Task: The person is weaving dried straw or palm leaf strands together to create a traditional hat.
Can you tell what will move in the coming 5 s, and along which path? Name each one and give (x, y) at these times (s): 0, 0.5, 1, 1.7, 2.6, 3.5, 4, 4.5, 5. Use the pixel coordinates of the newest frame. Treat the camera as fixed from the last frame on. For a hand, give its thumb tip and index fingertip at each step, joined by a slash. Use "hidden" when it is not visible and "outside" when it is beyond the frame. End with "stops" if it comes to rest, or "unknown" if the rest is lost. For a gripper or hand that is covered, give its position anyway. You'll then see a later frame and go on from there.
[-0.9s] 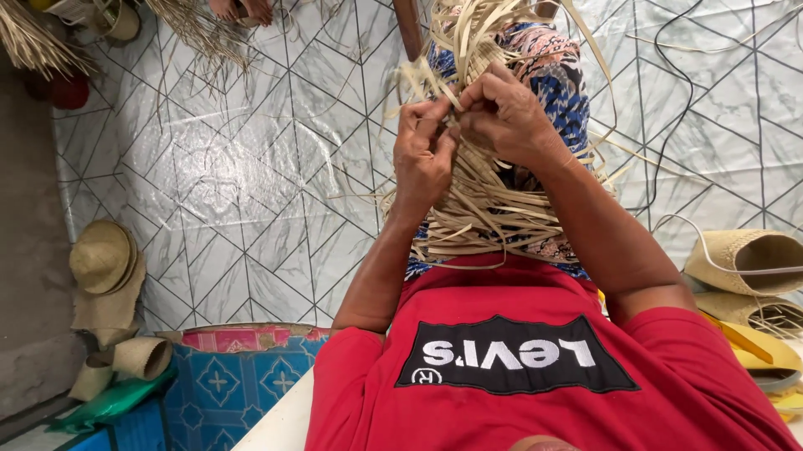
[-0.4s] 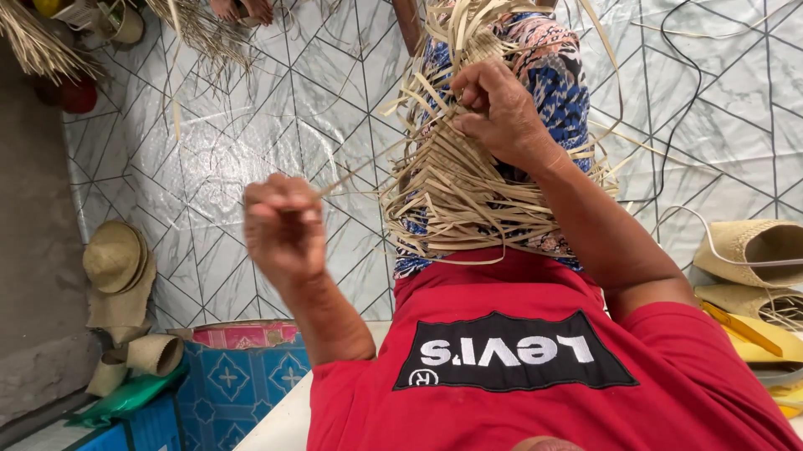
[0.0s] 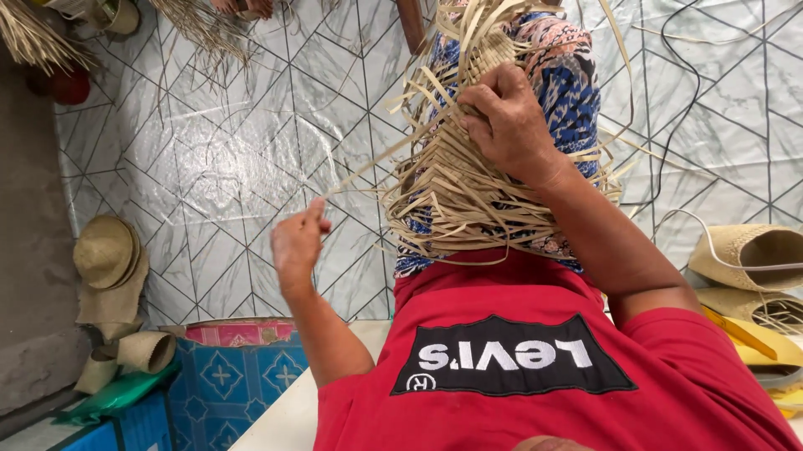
left hand: (314, 197)/(323, 221) (444, 122)/(439, 126) (443, 131)/(443, 126) (446, 129)/(450, 119) (444, 129)/(446, 131) (443, 132)/(443, 122) (441, 129)/(443, 129) stops
right hand: (465, 117)/(461, 99) (474, 113)/(467, 101) (483, 106)/(496, 112) (457, 97)/(470, 92) (462, 129)/(473, 124) (473, 119)/(479, 121) (474, 115)/(467, 102) (450, 104)/(449, 104) (451, 126)/(461, 123)

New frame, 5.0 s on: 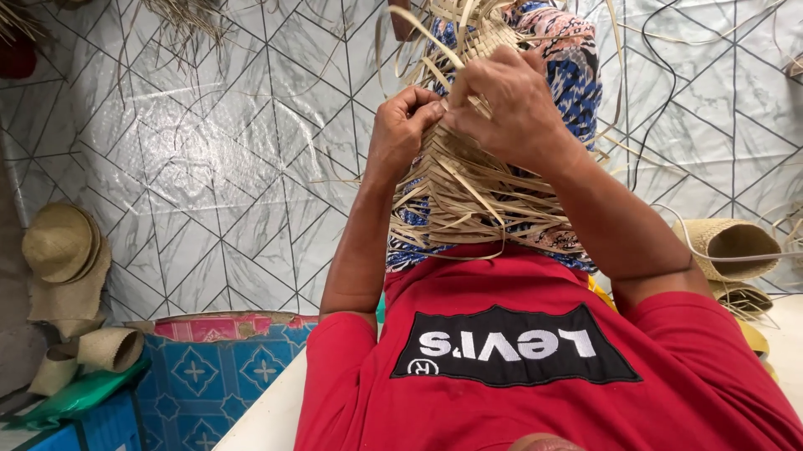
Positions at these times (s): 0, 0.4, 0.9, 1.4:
right hand: (450, 111)/(460, 108) (454, 130)/(465, 125) (480, 103)/(484, 101) (464, 124)/(491, 123)

